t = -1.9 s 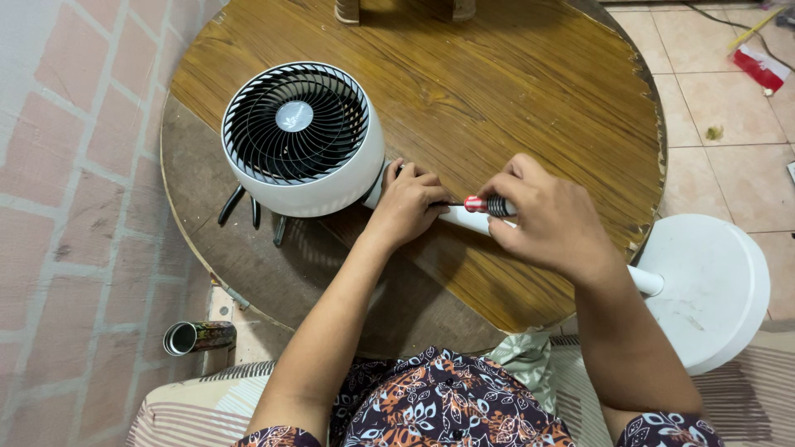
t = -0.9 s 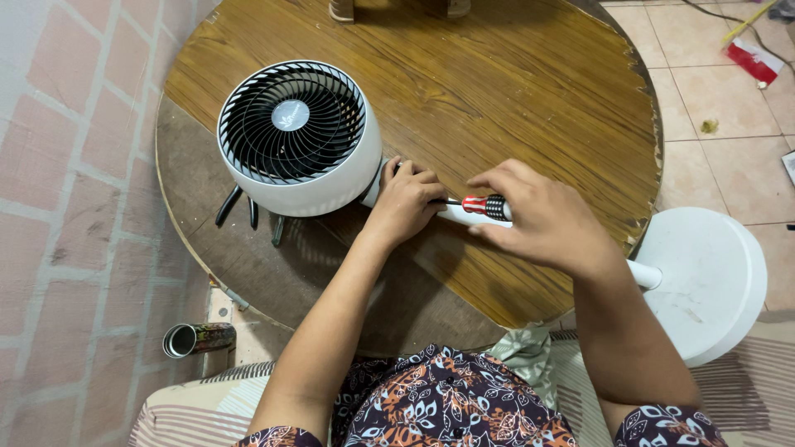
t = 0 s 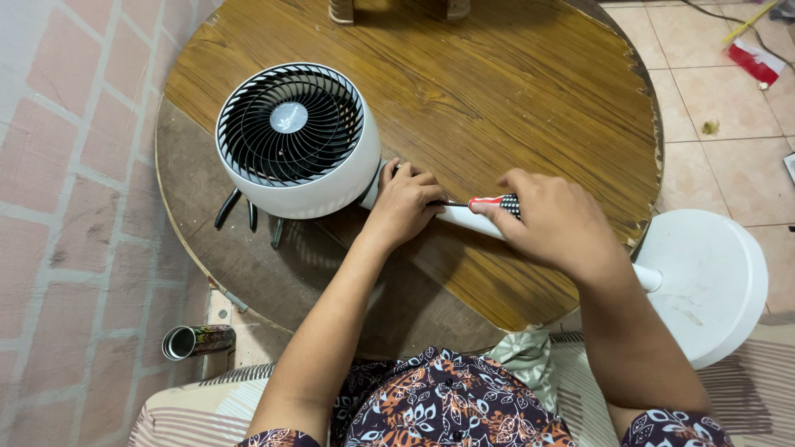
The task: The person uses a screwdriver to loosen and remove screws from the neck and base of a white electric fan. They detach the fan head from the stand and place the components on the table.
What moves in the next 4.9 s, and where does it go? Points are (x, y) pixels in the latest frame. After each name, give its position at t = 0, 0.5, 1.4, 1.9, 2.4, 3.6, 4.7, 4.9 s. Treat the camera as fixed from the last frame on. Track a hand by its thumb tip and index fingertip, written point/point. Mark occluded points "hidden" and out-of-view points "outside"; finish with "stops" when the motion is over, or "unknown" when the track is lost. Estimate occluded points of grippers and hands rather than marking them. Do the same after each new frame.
right hand: (482, 206)/(507, 188) (490, 229)/(484, 199) (481, 210)/(506, 201) (495, 228)/(479, 205) (494, 225)/(492, 203) (492, 205)/(516, 205) (497, 226)/(487, 190) (496, 196)/(516, 204)

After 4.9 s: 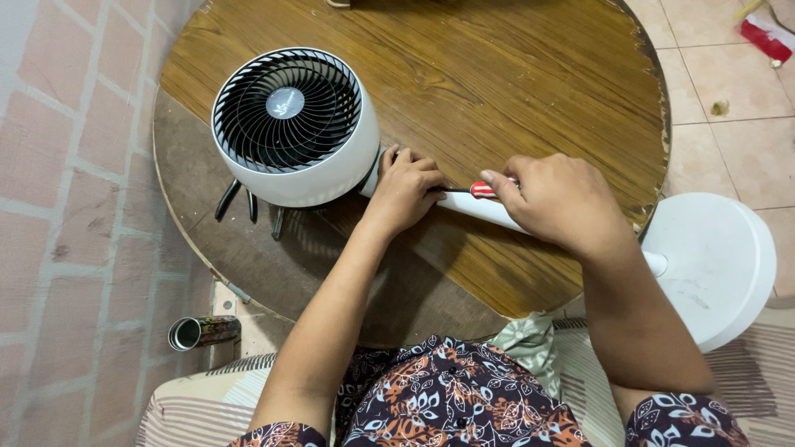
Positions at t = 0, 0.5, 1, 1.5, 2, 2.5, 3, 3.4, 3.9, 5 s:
red and white flag-pattern screwdriver: (482, 190) (482, 192) (483, 193) (520, 185) (545, 143) (543, 120) (547, 112) (547, 125) stops
white and black fan head: (297, 128) (296, 130) (294, 128) (290, 129) (285, 124) (289, 121) (298, 105) (321, 96) (324, 102) (415, 54)
white fan stand with round base: (655, 263) (655, 263) (655, 263) (674, 252) (687, 227) (704, 201) (702, 207) (686, 237) (653, 257) (674, 279)
left hand: (443, 198)/(444, 186) (443, 200)/(444, 188) (444, 198)/(445, 187) (442, 194)/(441, 185) (451, 169)/(448, 164) (500, 141)/(488, 140) (514, 146)/(505, 144) (487, 153)/(481, 148) (429, 182)/(419, 179) (414, 187)/(421, 173)
right hand: (494, 180)/(515, 189) (499, 209)/(485, 178) (502, 206)/(496, 193) (544, 201)/(539, 182) (555, 158)/(559, 139) (555, 137)/(559, 122) (551, 132)/(562, 111) (477, 179)/(482, 153) (456, 188)/(465, 164) (503, 172)/(524, 141)

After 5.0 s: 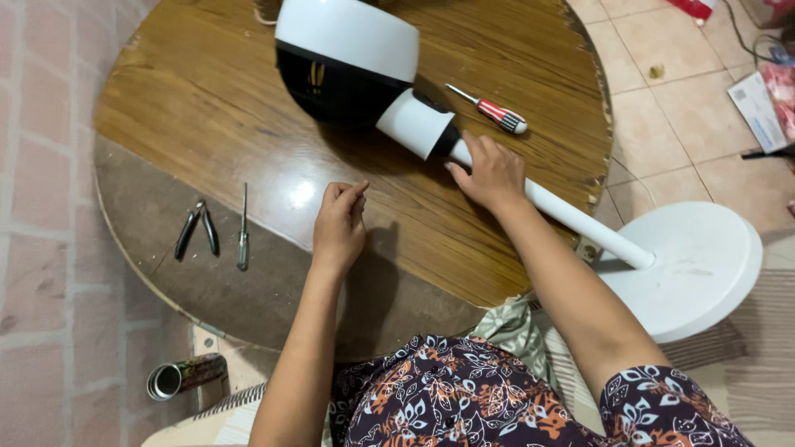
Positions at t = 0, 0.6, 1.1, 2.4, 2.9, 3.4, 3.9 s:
white and black fan head: (348, 62) (354, 68) (350, 62) (350, 62) (350, 62) (329, 64) (311, 85)
white fan stand with round base: (625, 250) (608, 266) (572, 248) (572, 248) (572, 248) (610, 245) (608, 251)
left hand: (362, 200)/(367, 185) (269, 229)/(265, 217) (204, 241)/(198, 236) (204, 217)/(195, 212) (294, 223)/(289, 216) (390, 204)/(382, 190) (392, 188)/(382, 181)
right hand: (452, 169)/(467, 135) (414, 162)/(431, 161) (294, 221)/(293, 202) (277, 228)/(278, 210) (350, 225)/(349, 215) (422, 166)/(448, 128) (416, 178)/(438, 146)

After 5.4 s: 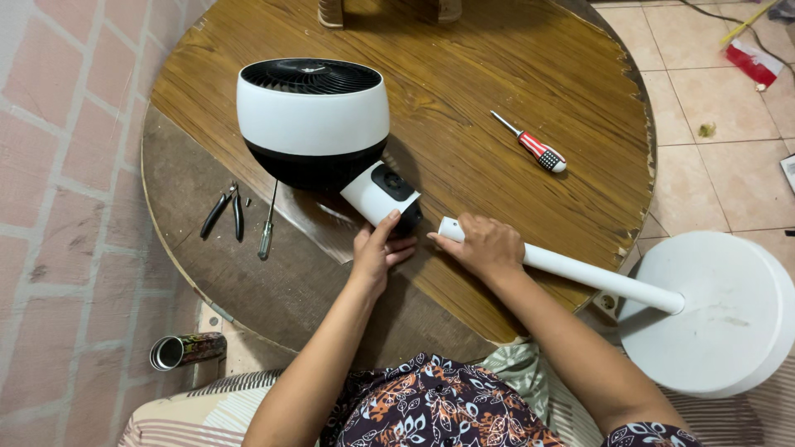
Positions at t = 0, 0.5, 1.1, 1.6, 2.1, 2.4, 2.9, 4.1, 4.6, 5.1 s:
white fan stand with round base: (652, 296) (653, 279) (661, 275) (664, 270) (681, 240) (696, 218) (718, 157) (600, 114) (589, 85) (609, 82)
left hand: (393, 214)/(392, 214) (382, 224)/(355, 222) (440, 240)/(446, 217) (458, 241)/(463, 215) (480, 243)/(484, 217) (483, 240)/(484, 217) (462, 230)/(467, 202) (466, 150)/(473, 136) (514, 122)/(505, 99) (523, 171)/(529, 135)
right hand: (431, 238)/(469, 234) (432, 247)/(464, 238) (456, 249)/(454, 220) (518, 255)/(524, 231) (555, 248)/(554, 227) (576, 240)/(589, 216) (594, 189)/(620, 158) (551, 148)/(573, 118) (587, 102)/(605, 79) (586, 101)/(613, 88)

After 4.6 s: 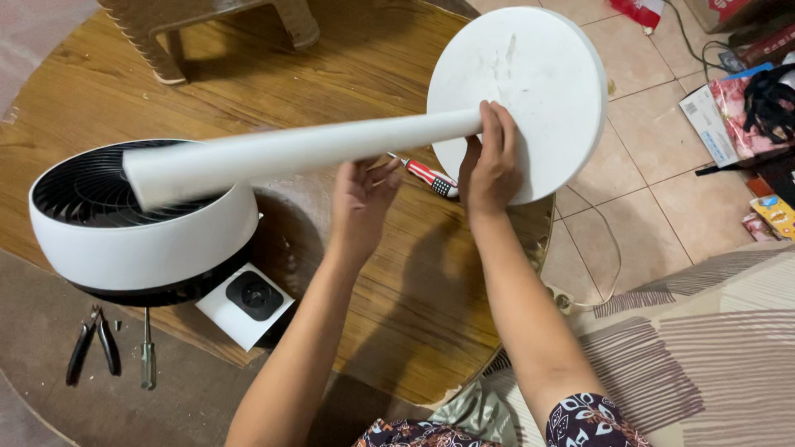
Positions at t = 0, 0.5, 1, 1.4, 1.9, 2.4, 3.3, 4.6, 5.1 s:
red and white flag-pattern screwdriver: (420, 171) (420, 171) (420, 171) (420, 171) (420, 171) (410, 196) (340, 266) (333, 206) (336, 220)
white and black fan head: (145, 227) (145, 227) (145, 227) (145, 227) (145, 227) (145, 227) (184, 207) (226, 140) (229, 132)
white fan stand with round base: (465, 123) (497, 90) (483, 88) stops
left hand: (396, 175)/(382, 144) (431, 206)/(428, 166) (431, 206)/(425, 170) (429, 211)/(420, 171) (424, 214)/(412, 176) (408, 278)/(393, 238) (268, 334)/(227, 321) (296, 278)/(206, 242) (297, 254)/(229, 241)
right hand: (474, 127)/(486, 102) (480, 112)/(504, 92) (467, 110)/(491, 89) (437, 173)/(452, 152) (426, 194)/(431, 164) (417, 219)/(420, 196) (319, 271)/(332, 271) (324, 216)/(323, 172) (327, 229)/(329, 194)

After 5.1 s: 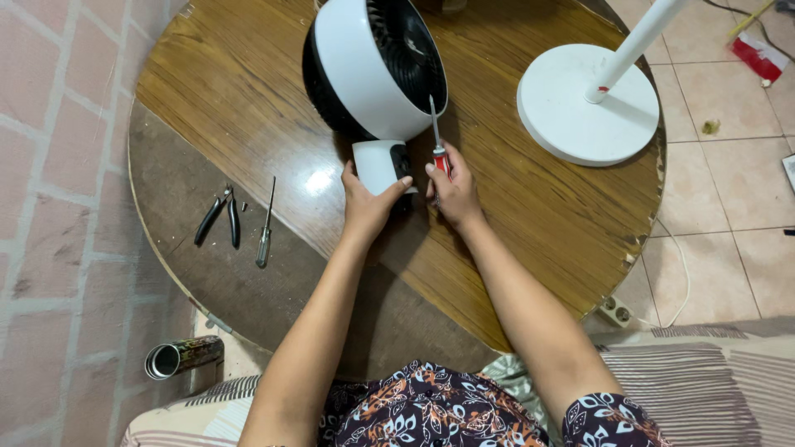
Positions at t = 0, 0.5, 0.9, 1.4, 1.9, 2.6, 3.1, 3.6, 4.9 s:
red and white flag-pattern screwdriver: (441, 160) (433, 222) (426, 237) (419, 238) (396, 233) (390, 225) (394, 225) (418, 231) (434, 220)
white and black fan head: (374, 71) (336, 76) (354, 74) (349, 81) (336, 83) (337, 86) (338, 85) (355, 83) (356, 76)
left hand: (405, 179)/(348, 160) (359, 172)/(362, 161) (360, 177)/(379, 173) (359, 183)/(379, 176) (340, 179)/(368, 179) (341, 176)/(371, 178) (345, 175)/(373, 178) (375, 174)/(391, 171) (392, 172)/(402, 173)
right hand: (431, 167)/(437, 140) (434, 235)/(421, 223) (426, 250)/(417, 247) (417, 249)/(412, 249) (392, 243)/(388, 243) (385, 234)/(379, 235) (390, 229)/(380, 233) (423, 225)/(394, 230) (444, 220)/(429, 210)

